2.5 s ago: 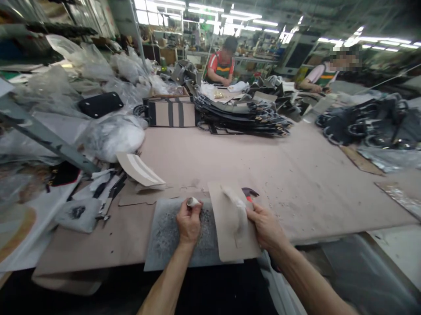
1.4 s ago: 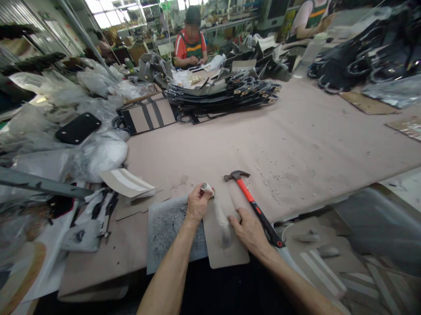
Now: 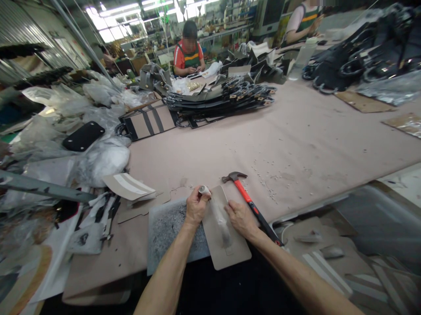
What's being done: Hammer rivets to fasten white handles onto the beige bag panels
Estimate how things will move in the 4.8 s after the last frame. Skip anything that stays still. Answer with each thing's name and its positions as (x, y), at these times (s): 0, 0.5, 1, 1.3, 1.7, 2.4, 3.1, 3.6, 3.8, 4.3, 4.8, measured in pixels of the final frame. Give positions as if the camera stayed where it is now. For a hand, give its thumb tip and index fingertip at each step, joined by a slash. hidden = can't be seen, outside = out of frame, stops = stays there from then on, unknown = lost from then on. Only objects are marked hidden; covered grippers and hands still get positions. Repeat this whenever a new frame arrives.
red and black claw hammer: (251, 204) (251, 204) (254, 206) (249, 193) (285, 154) (241, 197) (248, 206) stops
white-wrapped metal rivet punch: (204, 191) (209, 194) (209, 193) (209, 194) (209, 194) (208, 194) (179, 194) (199, 192) (202, 194) (205, 194) (208, 199)
beige bag panel with white handle: (225, 228) (224, 228) (224, 229) (224, 229) (224, 229) (224, 229) (217, 230) (220, 234) (221, 237) (221, 235) (223, 239)
left hand: (210, 193)/(209, 192) (213, 196)/(213, 193) (212, 196)/(214, 194) (212, 198)/(214, 196) (212, 199)/(213, 194) (213, 198)/(214, 194) (185, 192)/(184, 191) (206, 195)/(205, 193) (209, 196)/(208, 195) (211, 198)/(210, 195) (213, 202)/(214, 198)
right hand: (226, 206)/(229, 213) (227, 207)/(229, 213) (245, 201)/(245, 205) (243, 200)/(250, 205) (261, 180)/(264, 186) (230, 201)/(230, 193) (224, 222)/(220, 220) (210, 226)/(215, 207) (209, 227)/(215, 210) (209, 229)/(215, 220) (250, 211)/(250, 208)

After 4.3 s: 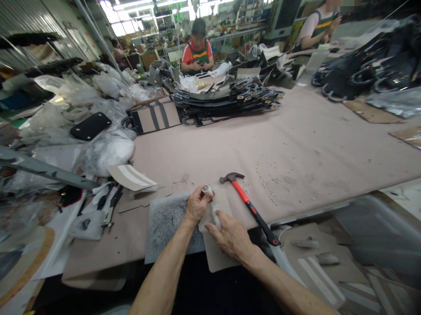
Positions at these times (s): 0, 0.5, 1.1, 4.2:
red and black claw hammer: (249, 204) (249, 206) (244, 213) hidden
white-wrapped metal rivet punch: (207, 190) (209, 195) (209, 197) (182, 205)
beige bag panel with white handle: (132, 178) (132, 178) (132, 178) (145, 166)
left hand: (212, 194)/(212, 191) (214, 198)/(215, 195) (212, 201)/(214, 197) (188, 207)/(187, 206)
right hand: (208, 224)/(215, 216) (249, 210)/(249, 207) (244, 215)/(249, 220) (149, 165)/(155, 167)

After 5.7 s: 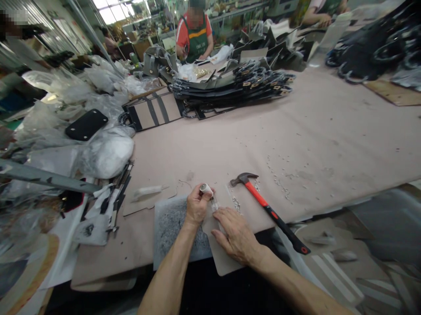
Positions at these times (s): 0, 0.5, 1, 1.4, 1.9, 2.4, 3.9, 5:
red and black claw hammer: (267, 207) (267, 207) (265, 204) (266, 222) (240, 207) (250, 209) (270, 208) (267, 204)
white-wrapped metal rivet punch: (205, 189) (208, 191) (211, 194) (210, 195) (209, 195) (210, 198) (188, 185) (209, 192)
left hand: (211, 192)/(210, 189) (214, 193)/(213, 191) (215, 198)/(216, 194) (214, 200)/(215, 194) (213, 200)/(214, 197) (214, 199)/(215, 194) (199, 192)/(194, 185) (213, 195)/(213, 191)
right hand: (215, 232)/(212, 217) (224, 225)/(219, 212) (257, 201)/(262, 195) (253, 217)/(258, 222) (242, 204)/(251, 211) (243, 210)/(251, 215) (220, 217)/(227, 211) (265, 206)/(269, 204)

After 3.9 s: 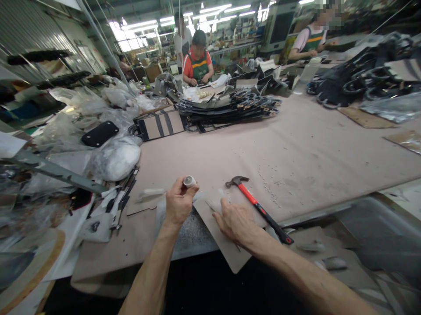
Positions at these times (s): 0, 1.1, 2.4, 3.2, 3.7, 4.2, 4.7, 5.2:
white-wrapped metal rivet punch: (189, 182) (206, 193) (209, 198) (179, 195) (177, 202) (175, 208) (173, 215) (173, 210)
beige bag panel with white handle: (225, 229) (224, 231) (224, 231) (222, 253) hidden hidden hidden hidden
beige bag panel with white handle: (149, 199) (149, 199) (149, 199) (149, 199) (149, 199) (158, 197) (161, 189) (223, 234)
left hand: (198, 187)/(195, 183) (210, 195)/(210, 193) (213, 201)/(215, 198) (180, 190)/(182, 193) unknown
right hand: (216, 212)/(222, 209) (256, 208)/(259, 207) (250, 203)/(254, 205) (216, 241)/(213, 244) unknown

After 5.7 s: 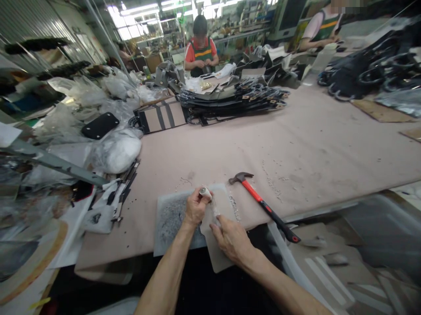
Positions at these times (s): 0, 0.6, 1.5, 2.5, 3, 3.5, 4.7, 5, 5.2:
red and black claw hammer: (262, 203) (262, 203) (251, 199) (255, 199) (261, 206) (261, 206) (261, 201) (247, 198) (297, 152)
white-wrapped metal rivet punch: (205, 192) (207, 191) (211, 196) (211, 196) (183, 175) (209, 185) (215, 194) (213, 195) (213, 191)
beige bag panel with white handle: (220, 232) (221, 230) (223, 232) (223, 232) (226, 234) (228, 227) stops
left hand: (211, 194)/(211, 193) (213, 196)/(212, 193) (214, 200)/(215, 198) (215, 201)/(215, 198) (192, 175)/(189, 174) (215, 188)/(213, 186) (217, 197)/(219, 194) stops
right hand: (213, 225)/(216, 226) (215, 227)/(216, 217) (245, 203)/(252, 209) (244, 206)/(241, 195) (227, 216)/(225, 216) (220, 207)/(222, 203) (251, 194)/(254, 200) (250, 198)/(253, 203) (266, 174)/(266, 177)

